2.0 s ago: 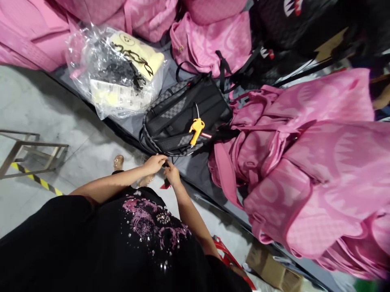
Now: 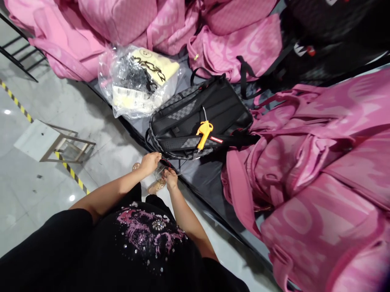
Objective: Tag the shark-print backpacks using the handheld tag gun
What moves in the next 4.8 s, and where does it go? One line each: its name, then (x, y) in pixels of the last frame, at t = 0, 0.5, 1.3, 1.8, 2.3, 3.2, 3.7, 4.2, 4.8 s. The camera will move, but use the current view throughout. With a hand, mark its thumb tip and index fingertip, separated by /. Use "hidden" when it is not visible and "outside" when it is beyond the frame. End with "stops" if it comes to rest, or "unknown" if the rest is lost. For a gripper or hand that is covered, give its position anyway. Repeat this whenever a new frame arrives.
small dark hang tag: (162, 169) (174, 171) (167, 166) (166, 164) (164, 162) (164, 164) (165, 164) stops
left hand: (158, 158)/(160, 161) (166, 162)/(168, 164) (157, 159)/(160, 161) (159, 156)/(161, 158) (159, 157)/(159, 160) (170, 160)/(165, 158) (162, 159)/(163, 161) (166, 160)/(167, 163) (163, 162)/(165, 163)
right hand: (165, 168)/(166, 169) (183, 175)/(183, 174) (170, 161)/(167, 159) (170, 157)/(171, 157) (168, 161)/(167, 162) (164, 159)/(163, 162) (166, 160)/(167, 161) (167, 162)/(165, 163) (169, 162)/(169, 164)

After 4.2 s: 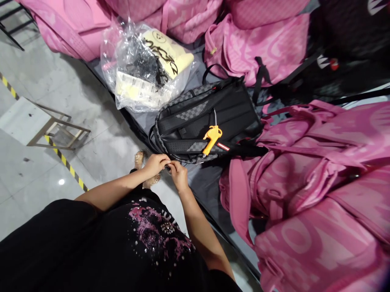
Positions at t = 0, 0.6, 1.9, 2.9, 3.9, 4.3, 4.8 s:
left hand: (169, 162)/(170, 164) (165, 163)/(167, 164) (166, 168)/(173, 165) stops
right hand: (170, 164)/(168, 165) (173, 165)/(171, 166) (171, 169)/(170, 171) (172, 170)/(171, 172) (170, 167)/(170, 165) stops

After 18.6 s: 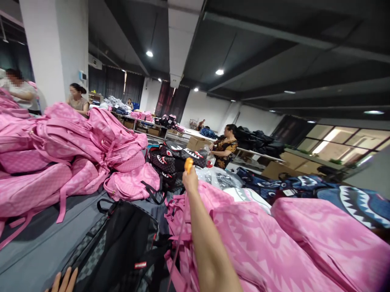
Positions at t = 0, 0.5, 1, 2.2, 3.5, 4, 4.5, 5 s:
black checkered backpack: (116, 251) (116, 251) (116, 251) (86, 275) (91, 277) (92, 272) (91, 271) (99, 276)
yellow handheld gun tool: (188, 165) (176, 188) (197, 195) (118, 242) (134, 250) (135, 232) (145, 256) (159, 288)
right hand: (188, 171)/(191, 168) (177, 184)/(175, 192) (192, 198)/(192, 199) (107, 268)/(113, 269) (128, 263)/(128, 270) (126, 248)/(131, 253) unknown

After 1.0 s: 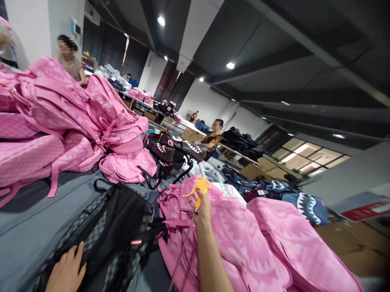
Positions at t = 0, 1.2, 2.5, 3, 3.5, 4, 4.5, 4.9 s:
black checkered backpack: (107, 242) (91, 250) (97, 253) (95, 248) (95, 247) (103, 251) (102, 247) (101, 244)
yellow handheld gun tool: (201, 188) (120, 222) (135, 230) (135, 214) (144, 235) (156, 262) outside outside
left hand: (81, 262)/(80, 244) (64, 236)/(66, 251) (66, 252)/(61, 248) (61, 245)/(58, 242) outside/(95, 269) (99, 282)/(104, 264) unknown
right hand: (197, 190)/(195, 190) (111, 245)/(114, 245) (129, 241)/(127, 245) (127, 228)/(129, 231) unknown

